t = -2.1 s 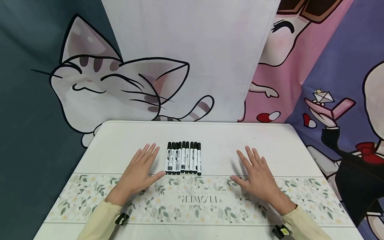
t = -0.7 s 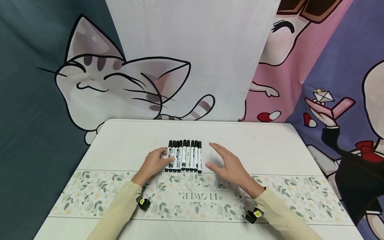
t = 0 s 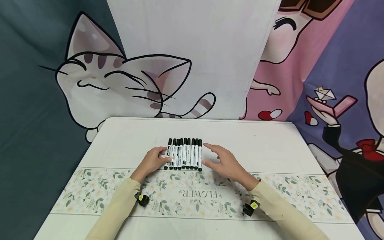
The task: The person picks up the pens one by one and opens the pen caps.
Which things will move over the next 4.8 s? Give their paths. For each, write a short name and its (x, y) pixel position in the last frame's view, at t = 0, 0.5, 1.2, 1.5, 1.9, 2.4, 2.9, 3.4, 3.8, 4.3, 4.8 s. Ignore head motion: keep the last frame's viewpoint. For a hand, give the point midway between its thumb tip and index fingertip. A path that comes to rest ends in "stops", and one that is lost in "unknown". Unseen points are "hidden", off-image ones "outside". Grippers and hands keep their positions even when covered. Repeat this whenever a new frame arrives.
white marker pen: (168, 154) (168, 154) (166, 142) (169, 143) (171, 154) (179, 161) (180, 164) (181, 166) stops
black pen cap: (170, 141) (171, 141) (172, 133) (177, 134) (183, 145) (189, 153) (192, 158) (193, 159) (194, 158) (195, 161) (195, 162)
left hand: (167, 154) (165, 155) (163, 148) (165, 149) (170, 156) (175, 164) (177, 167) (180, 169) stops
right hand: (202, 153) (199, 146) (201, 135) (200, 133) (193, 141) (190, 152) (190, 161) (191, 161) (191, 160) (192, 163) (191, 164)

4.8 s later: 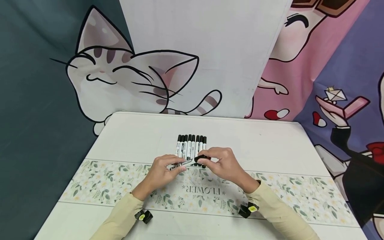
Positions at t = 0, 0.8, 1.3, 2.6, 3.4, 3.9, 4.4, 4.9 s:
white marker pen: (187, 163) (186, 164) (186, 163) (183, 161) (165, 143) (151, 137) (139, 134) (137, 136)
black pen cap: (200, 159) (201, 158) (201, 159) (205, 154) (215, 144) (222, 140) (235, 133) (245, 128)
left hand: (185, 166) (186, 166) (187, 167) (181, 163) (164, 147) (150, 139) (139, 134) (135, 136)
right hand: (196, 161) (197, 161) (197, 161) (202, 156) (214, 147) (222, 142) (236, 135) (246, 131)

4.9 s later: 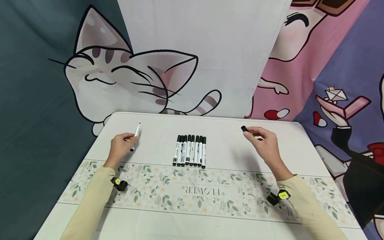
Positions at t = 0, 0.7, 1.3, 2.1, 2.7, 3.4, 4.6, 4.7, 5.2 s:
black pen cap: (244, 129) (258, 124) (263, 124) (265, 129) (265, 134) stops
left hand: (134, 136) (134, 141) (135, 135) (158, 151) (164, 155) (167, 155) (175, 147) (176, 147) (178, 149)
right hand: (246, 131) (259, 126) (264, 125) (268, 130) (269, 135) (268, 138) (256, 127) (251, 129) (232, 137)

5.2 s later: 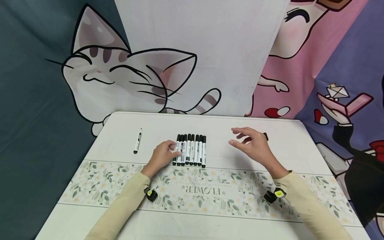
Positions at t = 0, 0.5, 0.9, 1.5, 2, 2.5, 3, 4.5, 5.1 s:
white marker pen: (177, 149) (176, 149) (174, 147) (180, 140) (183, 150) (191, 156) (192, 158) (193, 160) (193, 162)
black pen cap: (179, 137) (178, 137) (179, 136) (187, 130) (196, 140) (203, 150) (205, 153) (207, 155) (206, 157)
left hand: (178, 149) (175, 150) (171, 148) (178, 144) (185, 150) (189, 158) (191, 161) (194, 163) (195, 165)
right hand: (231, 136) (221, 138) (218, 137) (211, 136) (208, 139) (206, 148) (205, 155) (204, 159) (204, 160)

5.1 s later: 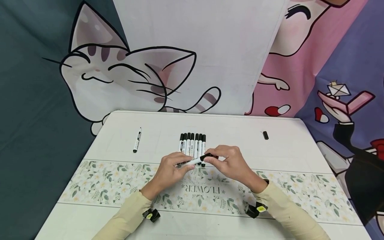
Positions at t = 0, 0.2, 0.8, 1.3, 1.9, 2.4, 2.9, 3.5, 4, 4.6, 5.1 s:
white marker pen: (193, 161) (192, 162) (191, 162) (187, 159) (175, 148) (157, 138) (137, 135) (133, 137) (133, 140) stops
black pen cap: (206, 157) (206, 157) (207, 156) (214, 147) (222, 141) (231, 134) (240, 130) (253, 125) (262, 125) (268, 125) (273, 126)
left hand: (194, 165) (194, 165) (194, 165) (189, 161) (176, 150) (156, 141) (136, 134) (131, 135) (130, 139) (131, 139) (131, 135)
right hand: (203, 159) (203, 160) (205, 159) (213, 150) (222, 143) (233, 136) (242, 132) (256, 126) (265, 125) (271, 125) (276, 126)

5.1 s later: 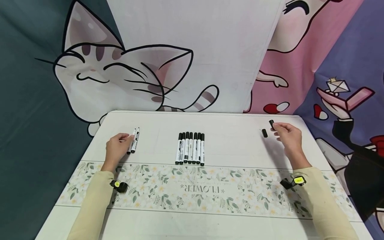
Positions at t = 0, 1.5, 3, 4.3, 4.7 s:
black pen cap: (272, 124) (270, 130) hidden (267, 134) (267, 134)
left hand: (129, 135) (159, 150) (173, 143) (178, 148) (178, 149)
right hand: (275, 124) (273, 131) (259, 125) (214, 151) (210, 153)

